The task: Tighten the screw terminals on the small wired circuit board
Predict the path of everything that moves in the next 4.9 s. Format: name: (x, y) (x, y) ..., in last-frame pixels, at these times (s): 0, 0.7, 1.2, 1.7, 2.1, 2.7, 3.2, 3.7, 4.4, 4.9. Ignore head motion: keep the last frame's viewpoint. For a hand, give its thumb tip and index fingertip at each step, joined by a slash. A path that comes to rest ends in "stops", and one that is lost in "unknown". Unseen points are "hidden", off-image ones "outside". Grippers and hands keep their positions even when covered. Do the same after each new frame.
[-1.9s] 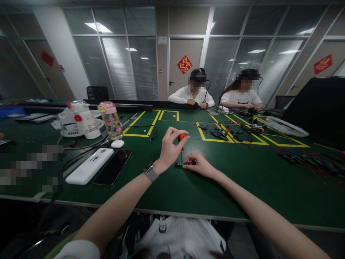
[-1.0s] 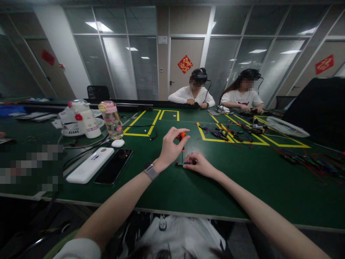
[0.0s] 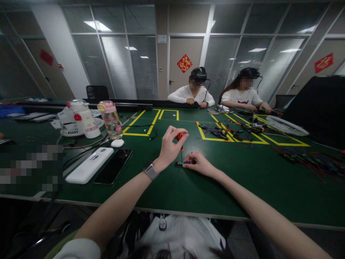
left hand: (186, 135)/(188, 133) (183, 134)/(190, 128) (183, 134)/(190, 128) (184, 134)/(191, 128) (184, 134)/(191, 128) (188, 136)/(190, 131) (189, 137)/(190, 132) (188, 136)/(191, 133) (186, 136)/(192, 127) (188, 136)/(190, 131)

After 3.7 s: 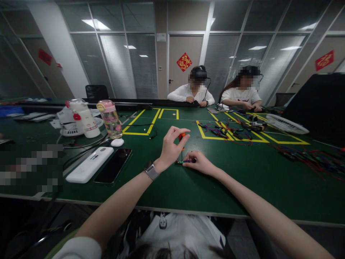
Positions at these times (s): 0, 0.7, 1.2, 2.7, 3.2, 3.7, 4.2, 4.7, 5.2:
left hand: (188, 135)/(190, 132) (186, 134)/(192, 126) (188, 135)/(190, 130) (185, 132)/(188, 128) (185, 133)/(189, 130) (189, 138)/(191, 133) (185, 133)/(190, 126) (183, 132)/(191, 126) (182, 132)/(188, 124)

